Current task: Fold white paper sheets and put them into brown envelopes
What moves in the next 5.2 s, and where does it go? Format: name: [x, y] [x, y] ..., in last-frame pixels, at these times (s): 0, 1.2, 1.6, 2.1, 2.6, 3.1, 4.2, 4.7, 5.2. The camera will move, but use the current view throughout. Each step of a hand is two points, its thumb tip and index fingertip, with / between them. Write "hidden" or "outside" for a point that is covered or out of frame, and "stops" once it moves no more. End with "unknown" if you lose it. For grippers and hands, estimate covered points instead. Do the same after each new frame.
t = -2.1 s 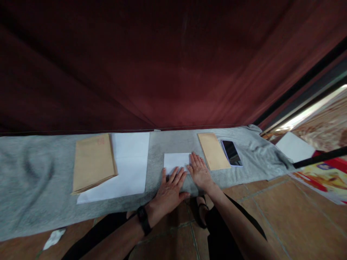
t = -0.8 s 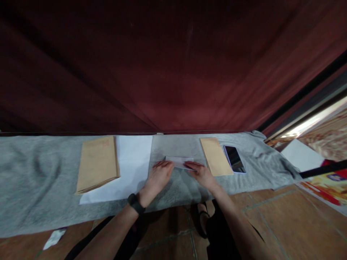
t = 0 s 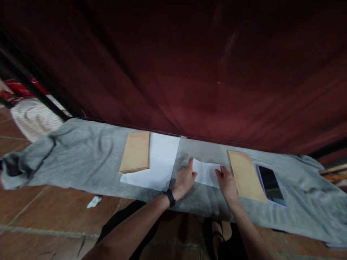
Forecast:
left hand: [193, 173]/[192, 161] [204, 186]/[201, 171] [202, 186]/[198, 171] [187, 174]/[185, 160] [140, 152]/[127, 144] [180, 166]/[178, 153] [194, 179]/[194, 166] [200, 195]/[201, 179] [194, 195]/[197, 182]
right hand: [217, 171]/[216, 170] [203, 176]/[201, 167] [203, 180]/[202, 168] [202, 184]/[197, 174] [202, 182]/[200, 170] [196, 178]/[196, 167] [212, 180]/[216, 169] [212, 180]/[216, 170] [197, 191]/[199, 179]

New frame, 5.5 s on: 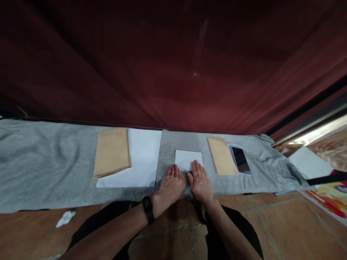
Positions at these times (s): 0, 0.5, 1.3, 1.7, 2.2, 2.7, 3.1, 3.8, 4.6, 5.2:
left hand: [181, 179]/[180, 172] [186, 169]/[187, 158] [187, 167]/[188, 156] [188, 167]/[186, 155] [189, 168]/[186, 154] [184, 166]/[186, 155] [185, 166]/[182, 154] [183, 166]/[179, 154] stops
right hand: [189, 175]/[192, 164] [193, 169]/[192, 163] [188, 164]/[190, 155] [193, 165]/[197, 156] [196, 165]/[200, 156] [186, 167]/[188, 157] [189, 166]/[194, 156] [197, 167]/[201, 157] [204, 166]/[203, 157] [186, 168]/[188, 157]

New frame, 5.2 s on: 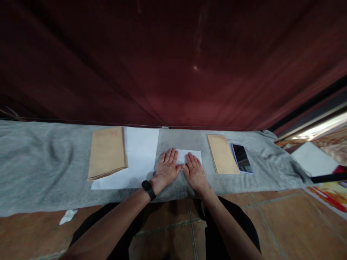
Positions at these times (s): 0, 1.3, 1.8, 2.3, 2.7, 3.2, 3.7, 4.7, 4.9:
brown envelope: [107, 152] [107, 152] [107, 150] [121, 136] [149, 140] [157, 143] stops
left hand: [180, 166]/[178, 153] [137, 148]/[124, 136] [105, 153]/[84, 143] [116, 137]/[116, 135] [148, 145]/[145, 143] [163, 155]/[160, 154] [192, 174]/[193, 163] [188, 175]/[189, 161] [188, 176]/[193, 164]
right hand: [184, 167]/[186, 156] [192, 169]/[193, 157] [193, 169]/[193, 158] [192, 168]/[194, 157] [191, 166]/[195, 156] [191, 165]/[196, 156] [193, 166]/[192, 156] [194, 163]/[196, 152] [188, 164]/[188, 154]

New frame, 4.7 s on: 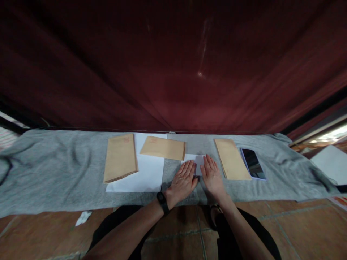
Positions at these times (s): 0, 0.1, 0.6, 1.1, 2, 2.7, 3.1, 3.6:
brown envelope: [163, 148] [163, 148] [163, 148] [163, 148] [163, 148] [163, 148] [162, 147] [173, 157]
left hand: [197, 180]/[197, 166] [196, 180]/[200, 168] [195, 180]/[197, 166] [193, 181]/[196, 167] [195, 184]/[192, 168] [178, 163]/[173, 143] [176, 161]/[172, 140] [181, 176]/[184, 145]
right hand: [202, 168]/[203, 157] [196, 168]/[195, 158] [194, 167]/[196, 157] [199, 168]/[204, 158] unknown

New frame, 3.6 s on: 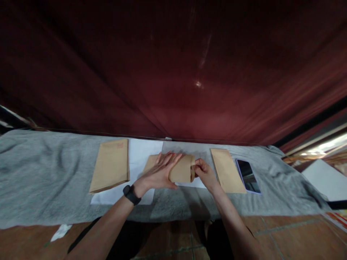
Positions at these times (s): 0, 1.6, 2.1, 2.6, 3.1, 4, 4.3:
folded white paper sheet: [192, 181] [192, 181] [192, 181] [192, 181] [190, 175] [203, 157] [199, 162]
brown envelope: [169, 168] [179, 175] [184, 179] [172, 166] [162, 160] stops
left hand: [176, 187]/[181, 154] [177, 188]/[191, 169] [175, 188]/[191, 171] [169, 175]/[180, 156] [161, 172]/[167, 149] [162, 173]/[166, 147] [162, 171]/[165, 147]

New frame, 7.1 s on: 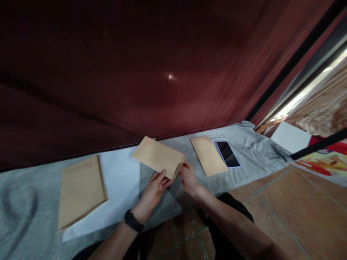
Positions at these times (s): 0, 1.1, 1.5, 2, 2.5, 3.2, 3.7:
brown envelope: [158, 157] [169, 163] [168, 171] stops
left hand: [168, 172]/[166, 171] [166, 177]/[166, 175] [166, 183]/[163, 183] [155, 169]/[156, 171] [173, 152]/[175, 145] [176, 167]/[178, 157] [180, 192]/[184, 177]

